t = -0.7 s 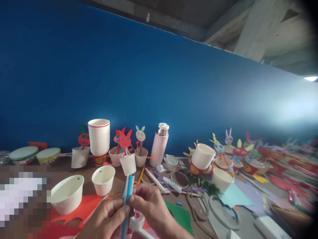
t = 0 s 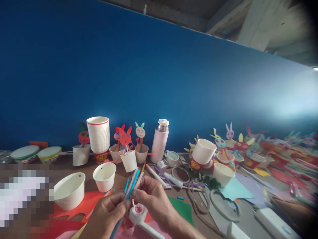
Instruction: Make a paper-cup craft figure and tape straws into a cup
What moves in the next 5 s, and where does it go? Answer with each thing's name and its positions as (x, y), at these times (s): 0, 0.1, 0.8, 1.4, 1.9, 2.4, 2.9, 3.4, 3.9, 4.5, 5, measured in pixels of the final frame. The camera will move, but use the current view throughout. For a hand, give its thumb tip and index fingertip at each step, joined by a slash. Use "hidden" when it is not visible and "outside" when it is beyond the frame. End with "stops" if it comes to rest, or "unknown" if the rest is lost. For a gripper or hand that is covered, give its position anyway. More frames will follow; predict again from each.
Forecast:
bundle of blue and white straws: (128, 195) (128, 195) (128, 196) (128, 194) (125, 196) (127, 196) (128, 198) (124, 199) (119, 196) (121, 194) (116, 193)
left hand: (135, 199)/(134, 207) (134, 198)/(135, 206) (135, 199)/(133, 205) (132, 197)/(128, 209) (131, 195)/(126, 210) (131, 196)/(128, 211) (134, 200)/(130, 212) (131, 198)/(124, 210) (128, 195)/(123, 203) (129, 193)/(128, 194) (125, 190)/(125, 189)
right hand: (131, 193)/(134, 194) (132, 195)/(136, 195) (136, 191)/(140, 188) (142, 186)/(140, 186) (139, 193)/(134, 195) (139, 196)/(139, 201) (138, 198)/(135, 201) (134, 195)/(133, 199) (131, 199)/(129, 199) (132, 195)/(132, 194) (134, 192)/(134, 198)

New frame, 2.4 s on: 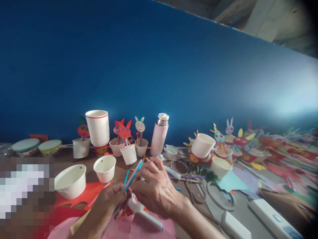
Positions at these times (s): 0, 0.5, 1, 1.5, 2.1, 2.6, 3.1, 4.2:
bundle of blue and white straws: (127, 187) (127, 188) (123, 190) (119, 186) (120, 185) (116, 184) (119, 188) (131, 186)
left hand: (131, 187)/(128, 200) (133, 190)/(129, 201) (130, 189)/(123, 200) (128, 186)/(123, 193) (128, 184)/(127, 185) (125, 181)/(124, 180) (128, 184)/(129, 181) (124, 182)/(129, 174)
right hand: (138, 187)/(138, 191) (137, 189)/(134, 191) (133, 186)/(132, 189) (130, 189)/(128, 190) (131, 185)/(132, 185) (133, 183)/(133, 189) (131, 183)/(125, 185) (131, 184)/(133, 191)

